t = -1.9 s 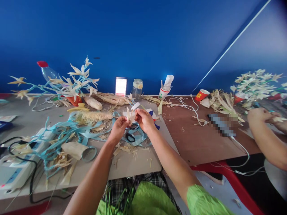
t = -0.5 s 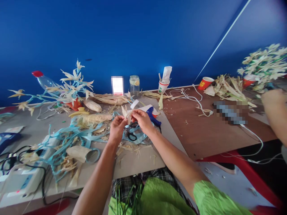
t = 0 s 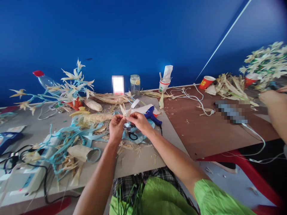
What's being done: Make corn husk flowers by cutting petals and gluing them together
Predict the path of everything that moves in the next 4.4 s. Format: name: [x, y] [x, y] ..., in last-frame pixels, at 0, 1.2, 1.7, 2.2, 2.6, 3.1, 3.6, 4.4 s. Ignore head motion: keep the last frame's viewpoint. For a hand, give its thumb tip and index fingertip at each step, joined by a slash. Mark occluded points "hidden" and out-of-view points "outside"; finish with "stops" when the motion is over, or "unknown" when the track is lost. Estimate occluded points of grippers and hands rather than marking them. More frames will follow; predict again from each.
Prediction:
small corn husk flower: [125, 113] [124, 111] [123, 111] [119, 109] [119, 110] [119, 110] [120, 110] [126, 113]
left hand: [126, 117]/[123, 117] [126, 117]/[123, 117] [123, 117]/[120, 117] [121, 116]/[117, 116] [121, 116]/[118, 117] [121, 116]/[118, 117] [121, 116]/[117, 117] [127, 117]/[123, 118]
right hand: [127, 118]/[130, 119] [128, 118]/[132, 113] [132, 117]/[133, 113] [134, 114]/[134, 114] [131, 118]/[130, 124] unknown

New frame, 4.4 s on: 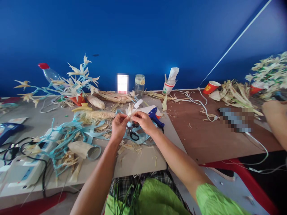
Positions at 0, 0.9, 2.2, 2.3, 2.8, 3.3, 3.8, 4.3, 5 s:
small corn husk flower: [130, 113] [128, 112] [120, 109] [121, 108] [121, 108] [119, 108] [119, 108] [119, 108] [130, 111]
black-handled scissors: [131, 131] [131, 131] [131, 127] [131, 127] [132, 127] [129, 129] [132, 125] [136, 115] [135, 111]
left hand: [130, 117]/[126, 118] [129, 116]/[125, 117] [120, 114]/[118, 115] [120, 114]/[118, 115] [120, 114]/[118, 115] [120, 114]/[117, 115] [119, 114]/[116, 115] [119, 114]/[116, 114] [129, 116]/[126, 116]
right hand: [132, 117]/[134, 119] [143, 109]/[143, 113] [135, 131]/[134, 128] [136, 129]/[134, 127] [137, 128]/[136, 126] [134, 133]/[133, 131] [136, 129]/[136, 123] [134, 118]/[133, 116] [130, 115]/[134, 108]

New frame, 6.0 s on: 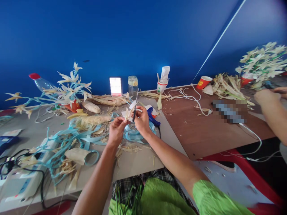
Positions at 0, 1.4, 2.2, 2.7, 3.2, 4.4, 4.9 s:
small corn husk flower: [129, 115] [123, 113] [121, 114] [113, 111] [127, 115] [116, 111] [108, 111]
black-handled scissors: [135, 110] [129, 114] [130, 113] [144, 109] [136, 108] [141, 106] [133, 118]
left hand: [127, 120]/[125, 120] [123, 119]/[120, 119] [121, 120]/[118, 120] [116, 119]/[113, 119] [125, 120]/[123, 119] [116, 117]/[113, 117] [108, 116]/[106, 117]
right hand: [131, 113]/[137, 108] [125, 120]/[131, 111] [127, 120]/[132, 113] [139, 108]/[143, 107] [130, 114]/[132, 107] [138, 109]/[138, 107] [132, 123]/[130, 121]

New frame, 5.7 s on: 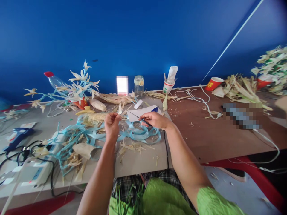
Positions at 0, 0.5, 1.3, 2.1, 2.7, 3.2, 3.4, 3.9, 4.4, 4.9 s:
small corn husk flower: [121, 110] [126, 112] [128, 114] [129, 118] [123, 111] [117, 109] [127, 111] [129, 112] [129, 112] [126, 111]
black-handled scissors: [139, 118] [144, 120] [147, 119] [148, 121] [140, 119] [141, 108] stops
left hand: [120, 115]/[117, 115] [123, 117]/[121, 116] [125, 119]/[123, 117] [125, 119]/[124, 118] [122, 116]/[119, 116] [119, 115]/[116, 115] [126, 116]/[123, 116] [130, 118]/[127, 118] [129, 117]/[126, 117] [127, 116]/[124, 117]
right hand: [141, 122]/[139, 121] [147, 124]/[143, 124] [152, 125]/[147, 124] [153, 127]/[148, 126] [143, 125]/[141, 124] [137, 115]/[137, 109] [135, 115]/[137, 107] stops

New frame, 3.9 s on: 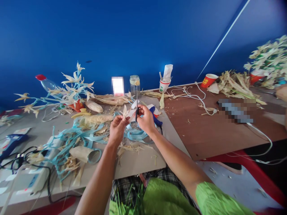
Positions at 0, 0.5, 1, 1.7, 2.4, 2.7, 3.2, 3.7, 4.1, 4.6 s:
small corn husk flower: [126, 113] [126, 113] [122, 112] [115, 111] [119, 112] [121, 112] [123, 113] stops
black-handled scissors: [137, 107] [136, 108] [136, 109] [140, 119] [144, 125] [144, 126] stops
left hand: [126, 119]/[124, 119] [125, 118]/[123, 118] [123, 117]/[121, 118] [115, 116]/[113, 116] [117, 117]/[116, 118] [118, 118]/[116, 118] stops
right hand: [134, 114]/[136, 106] [133, 114]/[135, 107] [133, 115]/[135, 108] [139, 123]/[136, 119] [146, 131]/[141, 127] [146, 132]/[141, 128] [147, 131]/[142, 129] [146, 130]/[141, 130] stops

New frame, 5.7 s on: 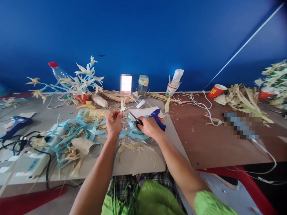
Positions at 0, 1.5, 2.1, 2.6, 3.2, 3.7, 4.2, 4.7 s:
small corn husk flower: [123, 107] [139, 117] [138, 120] [139, 122] [140, 122] [139, 123] [134, 121] [134, 121]
black-handled scissors: [137, 119] [136, 128] stops
left hand: [121, 113]/[119, 113] [137, 122]/[133, 120] [138, 124]/[136, 118] [140, 125]/[137, 121] [140, 126]/[137, 122] [139, 126]/[135, 123] [136, 124]/[133, 121] [135, 125]/[132, 122]
right hand: [138, 125]/[138, 121] [141, 115]/[141, 118] [141, 116]/[140, 119] [141, 117]/[140, 120] [141, 116]/[140, 120] [140, 117]/[140, 120] [145, 111]/[143, 114] [138, 117]/[137, 120]

